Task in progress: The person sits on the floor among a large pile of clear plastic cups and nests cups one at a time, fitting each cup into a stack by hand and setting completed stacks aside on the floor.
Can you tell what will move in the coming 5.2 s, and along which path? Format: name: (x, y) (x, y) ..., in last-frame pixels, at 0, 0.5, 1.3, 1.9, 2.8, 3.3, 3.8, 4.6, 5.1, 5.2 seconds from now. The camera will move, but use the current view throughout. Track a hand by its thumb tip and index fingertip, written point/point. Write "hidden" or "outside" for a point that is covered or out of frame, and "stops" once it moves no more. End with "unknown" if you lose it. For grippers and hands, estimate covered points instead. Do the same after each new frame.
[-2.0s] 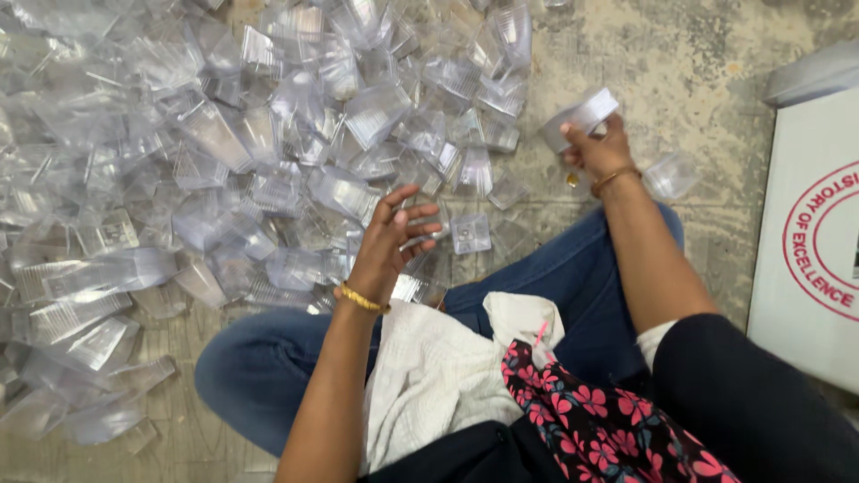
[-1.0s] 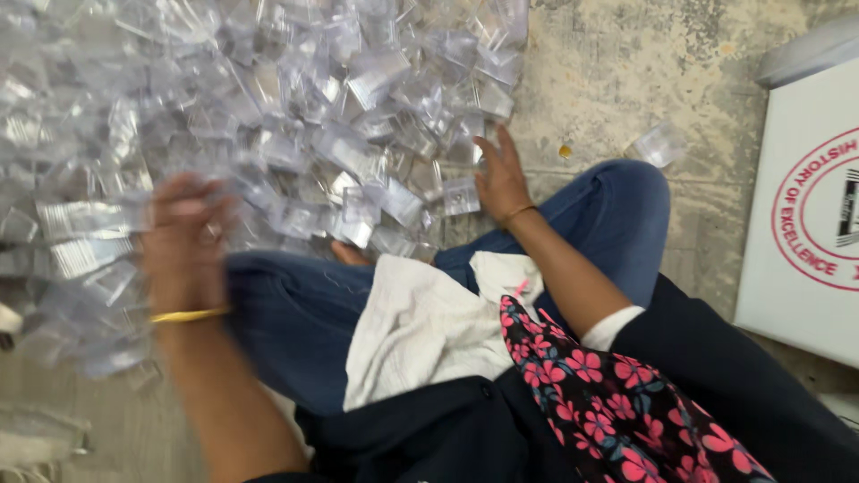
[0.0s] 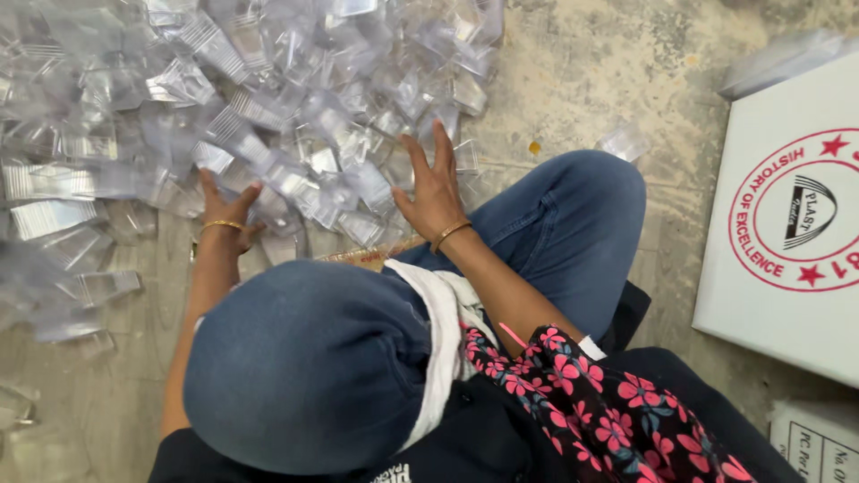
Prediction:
stack of clear plastic cups: hidden hidden hidden hidden (346, 38) (354, 72) (362, 71) (345, 93) (376, 108) (370, 93)
clear plastic cup: hidden hidden hidden hidden hidden hidden hidden (411, 130) (407, 98) hidden
left hand: (262, 185)/(201, 166) (204, 124)/(206, 96) (327, 37)/(315, 11) (341, 50)/(336, 25) (359, 27)/(357, 17) (358, 26)/(370, 44) (374, 44)/(368, 33) (357, 62)/(344, 77) (383, 65)/(405, 54) (370, 44)/(385, 44)
right hand: (398, 193)/(407, 137) (418, 181)/(416, 167) (401, 194)/(395, 151) (429, 68)/(428, 56) (406, 54)/(406, 25) (406, 83)/(402, 61) (396, 55)/(381, 64) (424, 126)/(428, 118) (424, 80)/(408, 91) (429, 72)/(407, 80)

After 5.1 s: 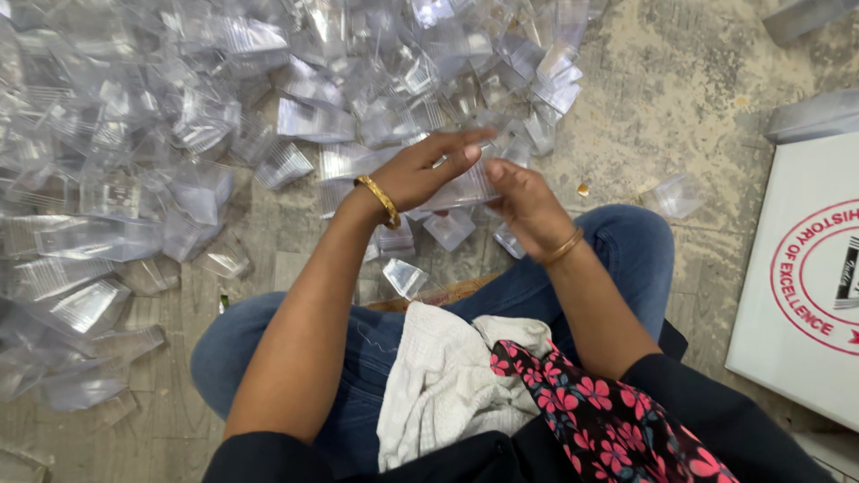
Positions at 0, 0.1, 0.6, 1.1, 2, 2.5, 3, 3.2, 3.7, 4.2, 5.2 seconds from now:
stack of clear plastic cups: (450, 185) (443, 169) (408, 162) (419, 161) (431, 183) (418, 171) (417, 166) (422, 166) (408, 168) (410, 163) (477, 180)
clear plastic cup: hidden hidden hidden hidden hidden hidden (476, 139) (481, 107) hidden hidden hidden
left hand: (469, 152)/(481, 129) (457, 131)/(462, 119) (435, 140)/(414, 123) (435, 123)/(425, 120) (451, 147)/(444, 135) (442, 143)/(423, 127) (418, 112)/(420, 112) (426, 125)/(426, 117) (407, 106)/(417, 109) (415, 105)/(426, 101) (430, 120)/(426, 109)
right hand: (505, 162)/(478, 163) (509, 153)/(478, 151) (488, 171)/(484, 161) (566, 112)/(564, 103) (512, 119)/(506, 121) (525, 111)/(534, 106) (469, 162)/(474, 142) (492, 129)/(501, 124) (447, 136)/(448, 124) (454, 86)/(453, 71) (474, 211)/(492, 151)

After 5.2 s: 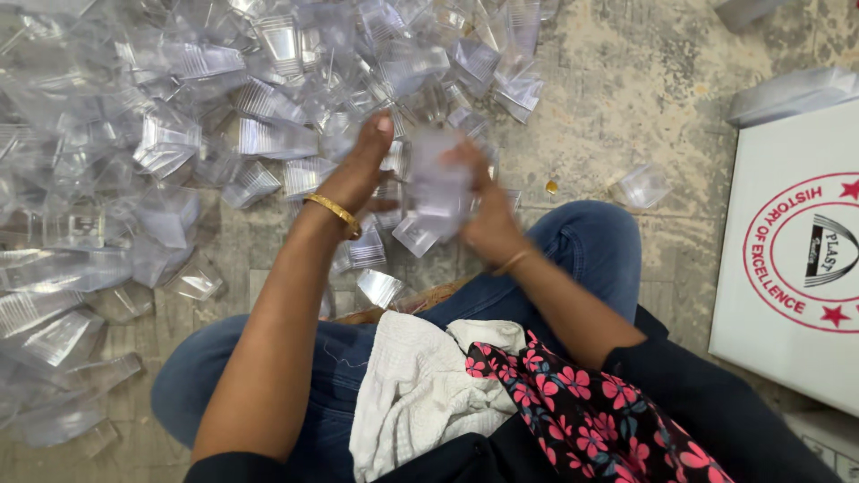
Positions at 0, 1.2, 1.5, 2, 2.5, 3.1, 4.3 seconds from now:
stack of clear plastic cups: (438, 181) (351, 171) (342, 180) (342, 183) (355, 187) (362, 214) (384, 190)
left hand: (385, 125)/(385, 115) (353, 123)/(341, 100) (344, 133)/(331, 114) (337, 148)/(322, 126) (360, 158)/(344, 134) (371, 181)/(364, 165) (396, 163)/(379, 173)
right hand: (439, 212)/(448, 152) (504, 237)/(517, 212) (500, 235)/(499, 197) (492, 208)/(494, 186) (480, 228)/(469, 164) (428, 223)/(430, 215) (478, 156)/(485, 134)

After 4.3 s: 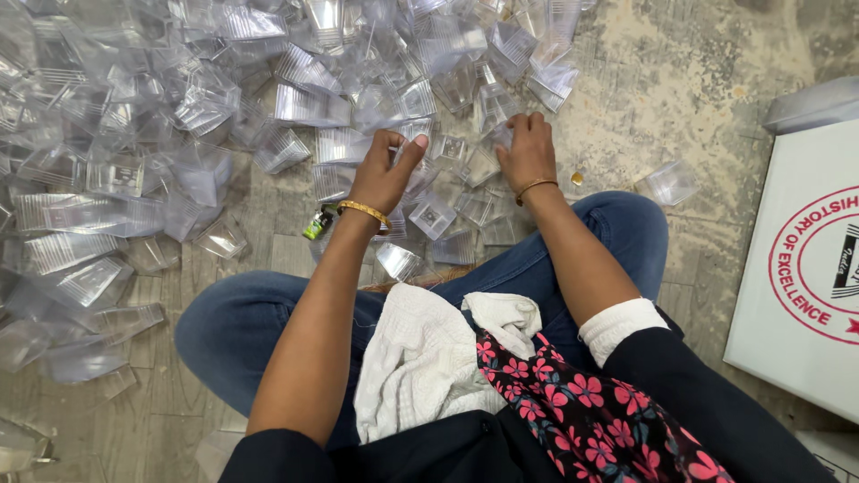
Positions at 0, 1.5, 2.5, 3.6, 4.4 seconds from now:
stack of clear plastic cups: (407, 168) (437, 190) (434, 185) (414, 167) (408, 186)
left hand: (422, 141)/(404, 152) (453, 161)/(450, 155) (454, 161)/(435, 133) (413, 125)/(416, 124) (426, 154)/(416, 138)
right hand: (501, 146)/(509, 124) (547, 105)/(544, 103) (503, 163)/(491, 138) (498, 138)/(506, 120) (521, 136)/(522, 130)

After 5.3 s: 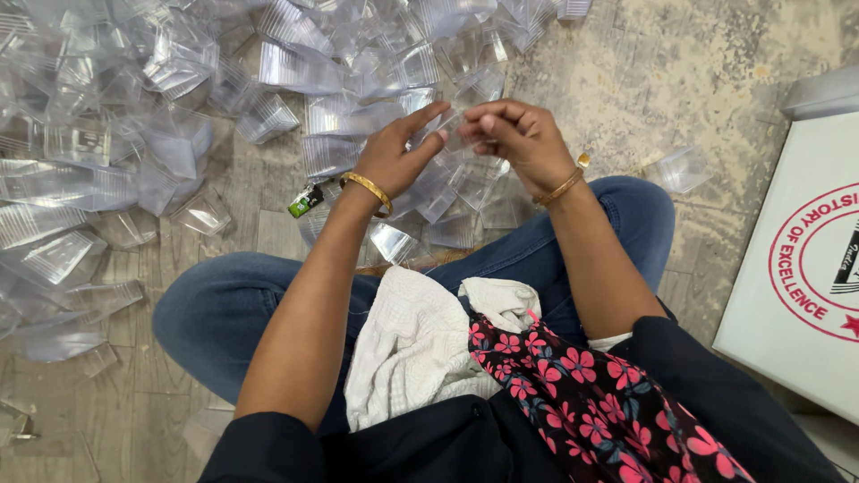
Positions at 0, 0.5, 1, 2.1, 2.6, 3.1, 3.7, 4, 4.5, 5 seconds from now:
stack of clear plastic cups: (424, 174) (431, 176) (396, 178) (409, 168) (427, 170) (411, 135) (400, 119) (419, 138) (553, 87) outside
left hand: (443, 136)/(445, 100) (442, 148)/(444, 118) (418, 148)/(410, 122) (419, 117)/(419, 110) (434, 124)/(442, 98) (370, 78)/(403, 68) (354, 72)/(362, 26) (355, 77)/(427, 64) (367, 75)/(402, 63) (364, 68)/(408, 71)
right hand: (488, 122)/(477, 115) (481, 128)/(479, 126) (504, 135)/(503, 134) (502, 81)/(506, 66) (468, 116)/(466, 120) (465, 154)/(457, 135) (427, 203)/(438, 139) (411, 235)/(442, 102) (574, 74)/(575, 68) outside

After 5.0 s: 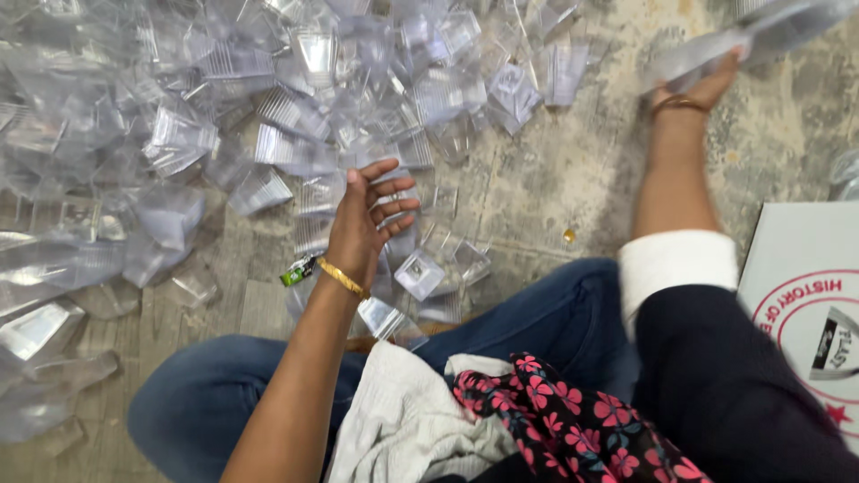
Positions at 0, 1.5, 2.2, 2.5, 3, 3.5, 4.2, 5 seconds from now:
stack of clear plastic cups: (695, 59) (738, 45) (738, 45) (738, 45) (738, 45) (738, 45) (738, 45) hidden
clear plastic cup: hidden (440, 237) (635, 244) hidden hidden hidden hidden hidden
clear plastic cup: hidden (409, 244) (421, 228) (420, 233) (430, 237) (410, 208) (395, 209) (370, 203)
left hand: (350, 170)/(395, 165) (426, 219)/(416, 228) (408, 210)/(407, 207) (403, 215)/(404, 212) (414, 216)/(417, 212) (387, 186)/(411, 194) (358, 165)/(396, 160) (355, 167)/(353, 150)
right hand: (769, 29)/(730, 9) (457, 251)/(458, 217) (626, 242)/(640, 228) (682, 249)/(710, 240) (618, 174)/(625, 161) unknown

